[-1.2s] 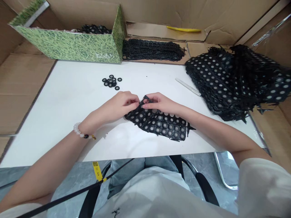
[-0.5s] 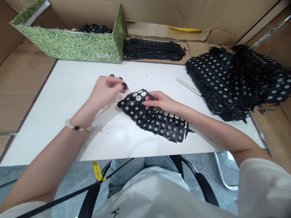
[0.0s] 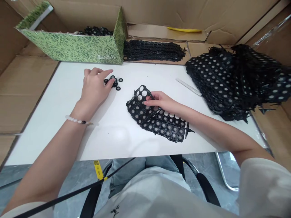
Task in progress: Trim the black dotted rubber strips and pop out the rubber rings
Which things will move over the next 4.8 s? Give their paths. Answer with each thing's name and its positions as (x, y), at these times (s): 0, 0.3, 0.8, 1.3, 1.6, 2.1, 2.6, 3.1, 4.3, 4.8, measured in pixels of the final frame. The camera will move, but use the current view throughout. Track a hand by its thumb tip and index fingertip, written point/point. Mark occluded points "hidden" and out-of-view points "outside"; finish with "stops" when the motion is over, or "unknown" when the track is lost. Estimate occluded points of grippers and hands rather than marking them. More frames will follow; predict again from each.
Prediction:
black perforated rubber strip: (156, 119) (157, 119) (158, 122) (156, 119) (156, 121) (156, 121) (155, 121) (157, 123) stops
left hand: (114, 80)/(114, 77) (142, 105)/(133, 104) (143, 108)/(137, 109) (140, 103)/(129, 104) (143, 106)/(132, 107) (143, 107)/(131, 110) (140, 103)/(131, 109) (140, 105)/(134, 109) (137, 109)/(134, 113) (139, 106)/(135, 109)
right hand: (142, 104)/(147, 103) (147, 103)/(142, 102) (140, 107)/(142, 105) (145, 110)/(140, 100) (145, 111)/(141, 104) (142, 111)/(143, 109) (144, 110)/(145, 106) (141, 106)/(147, 108) (140, 110)/(144, 114) (141, 106)/(143, 108)

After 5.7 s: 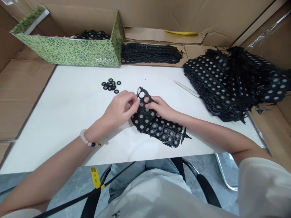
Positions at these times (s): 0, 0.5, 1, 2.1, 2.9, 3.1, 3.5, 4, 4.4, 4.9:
left hand: (138, 103)/(135, 106) (141, 106)/(139, 103) (139, 105)/(137, 106) (137, 103)/(134, 105) (139, 112)/(134, 117) (138, 112)/(132, 117) (135, 111)/(133, 117) (125, 90)/(125, 97) (117, 82)/(114, 84) (144, 111)/(133, 114)
right hand: (145, 107)/(148, 108) (143, 104)/(143, 105) (143, 103)/(144, 105) (144, 103)/(146, 105) (140, 111)/(141, 113) (139, 115)/(139, 115) (140, 117)/(143, 115) (139, 110)/(147, 108) (143, 111)/(142, 109) (141, 108)/(140, 108)

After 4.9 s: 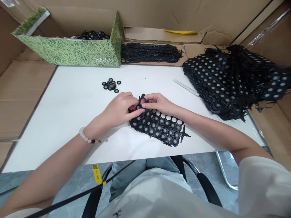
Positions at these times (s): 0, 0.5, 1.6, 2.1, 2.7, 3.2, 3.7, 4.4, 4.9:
black perforated rubber strip: (156, 124) (152, 123) (149, 118) (150, 120) (145, 116) (144, 116) (142, 111) (143, 116) (139, 108)
left hand: (144, 110)/(132, 113) (141, 106)/(133, 113) (115, 82)/(114, 80) (144, 107)/(133, 110) (139, 100)/(133, 104) (139, 99)/(134, 108) (131, 86)/(126, 96) (141, 107)/(132, 112) unknown
right hand: (140, 107)/(140, 107) (140, 113)/(143, 111) (140, 107)/(143, 106) (139, 109)/(140, 109) (138, 106)/(144, 108) (138, 108)/(140, 106) (139, 105)/(145, 105) (140, 110)/(143, 109) (140, 105)/(146, 105)

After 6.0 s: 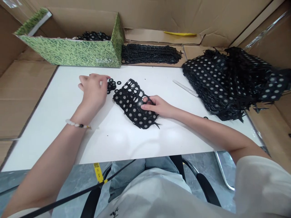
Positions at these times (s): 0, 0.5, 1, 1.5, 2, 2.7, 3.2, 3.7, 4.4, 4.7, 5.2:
black perforated rubber strip: (135, 105) (139, 106) (134, 102) (134, 101) (135, 101) (134, 101) (134, 100) (130, 98) stops
right hand: (139, 107)/(144, 108) (140, 108)/(142, 108) (139, 107)/(146, 105) (139, 108)/(141, 105) (139, 112)/(142, 110) (138, 110)/(145, 107) (140, 109)/(143, 113) (138, 110)/(145, 114) (139, 107)/(145, 116) (139, 108)/(143, 115) (141, 104)/(144, 112)

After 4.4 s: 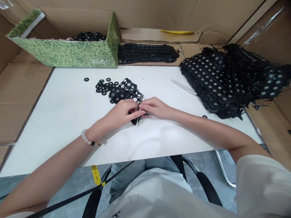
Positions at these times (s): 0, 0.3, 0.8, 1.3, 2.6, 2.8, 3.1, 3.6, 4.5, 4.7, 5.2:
black perforated rubber strip: (128, 97) (128, 97) (128, 97) (129, 100) (135, 102) (135, 102) (136, 102) (139, 105) (145, 112) (144, 112) (143, 106)
small black rubber ring: (205, 117) (205, 117) (205, 117) (205, 117) (205, 117) (205, 117) (202, 113) (163, 95) hidden hidden hidden
left hand: (144, 112)/(133, 116) (144, 113)/(134, 117) (140, 103)/(130, 112) (90, 71)/(89, 82) (98, 79)/(96, 70) (96, 79)/(94, 69) (114, 89)/(114, 89) unknown
right hand: (137, 108)/(143, 116) (137, 109)/(141, 116) (139, 105)/(142, 113) (138, 103)/(148, 109) unknown

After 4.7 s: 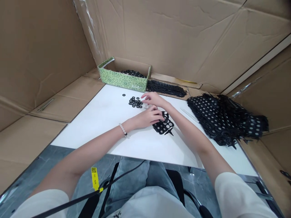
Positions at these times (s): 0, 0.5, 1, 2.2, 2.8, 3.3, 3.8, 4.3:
black perforated rubber strip: (162, 123) (161, 119) (162, 122) (164, 113) (163, 109) (156, 107) (153, 114) (152, 111)
left hand: (159, 121)/(164, 121) (156, 112)/(162, 102) (154, 107)/(155, 104) (150, 105)/(146, 106) (149, 104)/(144, 106) (145, 101)/(141, 99) (138, 111)/(134, 111) (169, 116)/(163, 121)
right hand: (143, 102)/(142, 100) (164, 116)/(161, 110) (164, 113)/(166, 111) (173, 111)/(173, 111) (173, 109)/(171, 108) (172, 112)/(170, 109) (171, 115)/(169, 115) (170, 119)/(171, 118)

